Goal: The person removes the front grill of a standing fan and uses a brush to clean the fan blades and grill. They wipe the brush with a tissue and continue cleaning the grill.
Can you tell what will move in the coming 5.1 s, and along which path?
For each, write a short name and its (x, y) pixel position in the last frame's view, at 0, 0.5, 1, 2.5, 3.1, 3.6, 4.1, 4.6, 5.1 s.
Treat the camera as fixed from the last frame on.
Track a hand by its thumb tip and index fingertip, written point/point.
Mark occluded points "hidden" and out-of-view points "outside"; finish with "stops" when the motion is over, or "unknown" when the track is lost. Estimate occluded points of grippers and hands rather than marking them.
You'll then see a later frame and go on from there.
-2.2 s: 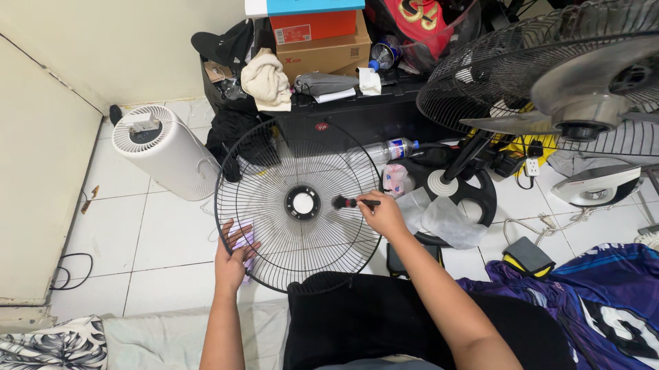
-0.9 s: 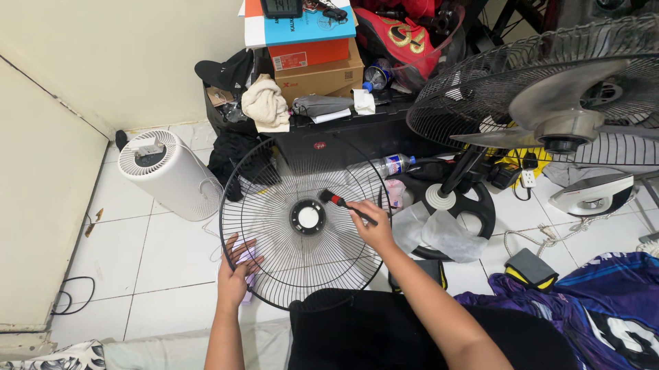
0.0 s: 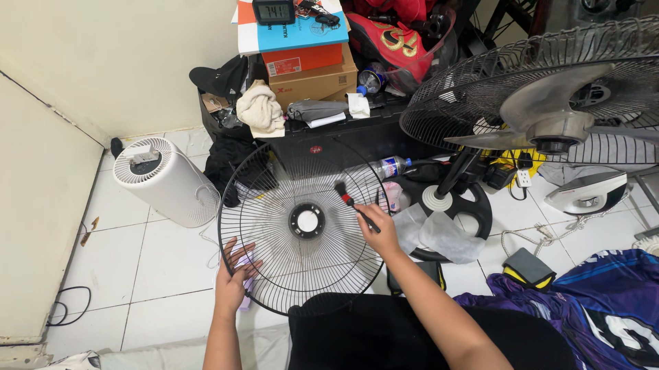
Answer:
black and red brush: (355, 206) (366, 202) (375, 197) (373, 216) (379, 210) (377, 212) (357, 221) (358, 217) (370, 214)
right hand: (359, 214)/(358, 205) (367, 213)/(367, 204) (377, 206)/(377, 197) (375, 225)/(375, 217) (380, 217)/(380, 209) (379, 220)/(379, 212) (361, 229)/(360, 220) (361, 223)/(359, 217) (371, 221)/(370, 212)

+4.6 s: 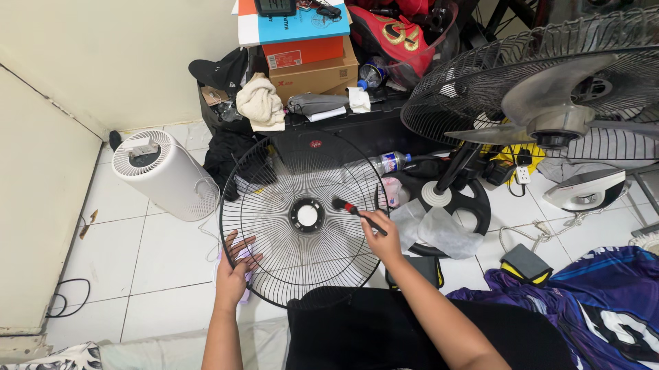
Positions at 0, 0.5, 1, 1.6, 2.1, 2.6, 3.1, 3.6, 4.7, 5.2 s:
black and red brush: (358, 214) (371, 211) (358, 217) (369, 210) (382, 205) (370, 212) (349, 220) (356, 198) (343, 193) (334, 191)
right hand: (362, 220)/(360, 213) (372, 218)/(371, 209) (365, 222)/(362, 215) (372, 217)/(371, 208) (384, 213)/(384, 204) (368, 220)/(369, 212) (352, 226)/(351, 219) (356, 205)/(356, 196) (346, 197)/(343, 190) (335, 199)/(333, 189)

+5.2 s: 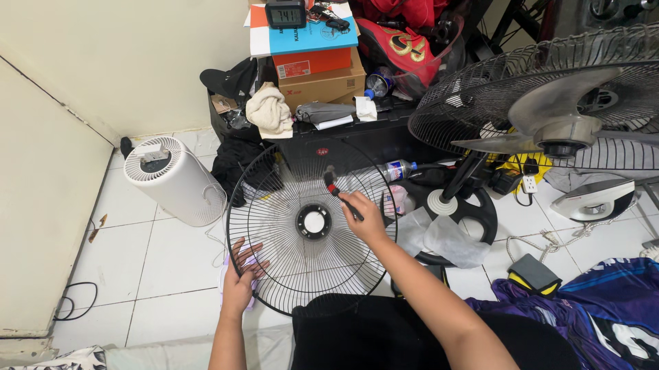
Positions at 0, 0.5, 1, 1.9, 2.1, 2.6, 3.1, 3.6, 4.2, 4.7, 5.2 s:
black and red brush: (341, 196) (360, 180) (347, 210) (378, 185) (371, 195) (368, 188) (364, 178) (362, 177) (376, 181) (375, 190) (363, 197)
right hand: (342, 204)/(340, 195) (359, 188)/(359, 178) (349, 215)/(345, 205) (379, 194)/(379, 184) (374, 199)/(373, 191) (370, 195)/(370, 185) (365, 189)/(366, 179) (364, 187)/(363, 176) (376, 191)/(376, 179) (378, 195)/(377, 186) (365, 202)/(363, 194)

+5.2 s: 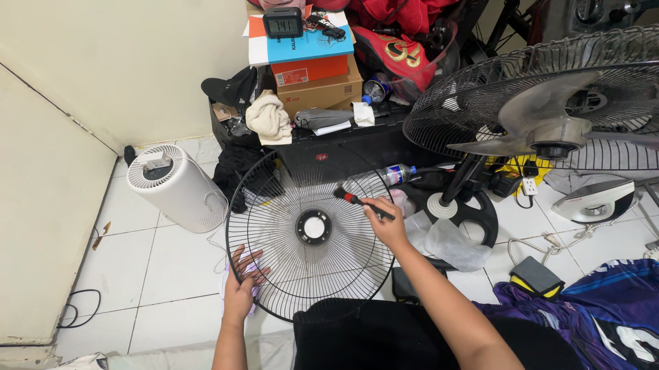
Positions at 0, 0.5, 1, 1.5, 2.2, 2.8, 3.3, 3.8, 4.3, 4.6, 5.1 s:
black and red brush: (362, 202) (346, 178) (360, 181) (365, 180) (374, 196) (356, 225) (361, 223) (341, 222) (344, 217) (348, 219) (351, 189)
right hand: (364, 208)/(362, 200) (347, 186)/(348, 177) (364, 188)/(363, 181) (369, 189)/(367, 181) (378, 202)/(376, 195) (361, 228)/(358, 222) (365, 229)/(363, 222) (347, 231)/(343, 221) (350, 225)/(347, 216) (352, 225)/(349, 217) (356, 200)/(355, 190)

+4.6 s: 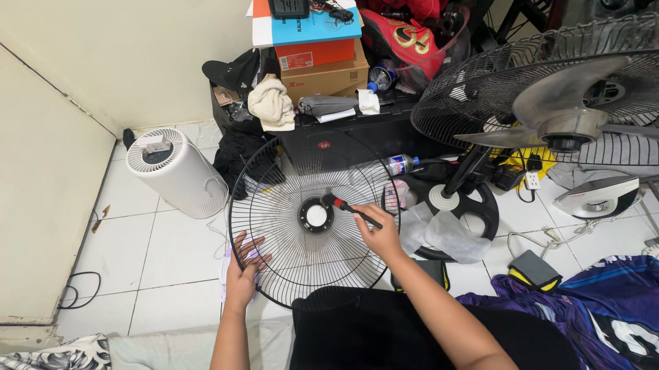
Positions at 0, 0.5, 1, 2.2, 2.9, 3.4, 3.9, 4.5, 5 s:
black and red brush: (351, 210) (355, 179) (341, 180) (346, 186) (342, 192) (346, 189) (349, 188) (351, 186) (351, 182)
right hand: (355, 215)/(352, 207) (360, 190)/(359, 180) (344, 189)/(343, 178) (351, 193)/(349, 184) (345, 197)/(342, 190) (348, 194)/(346, 186) (350, 194)/(348, 185) (352, 191)/(350, 184) (354, 186)/(352, 180)

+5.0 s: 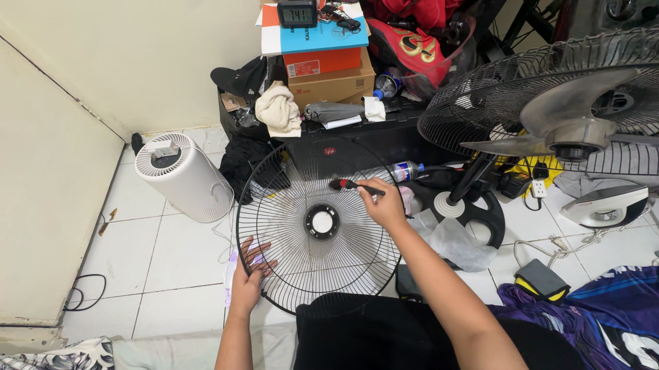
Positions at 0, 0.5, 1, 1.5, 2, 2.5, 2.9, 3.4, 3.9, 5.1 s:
black and red brush: (356, 186) (356, 187) (351, 191) (345, 196) (347, 191) (346, 182) (340, 181) (343, 199) (332, 190) (327, 180)
right hand: (359, 190)/(357, 184) (358, 190)/(356, 184) (352, 195)/(351, 188) (348, 198)/(345, 194) (349, 195)/(346, 189) (349, 187)/(346, 180) (343, 188)/(340, 178) (346, 205)/(343, 196) (335, 198)/(331, 188) (331, 188)/(328, 179)

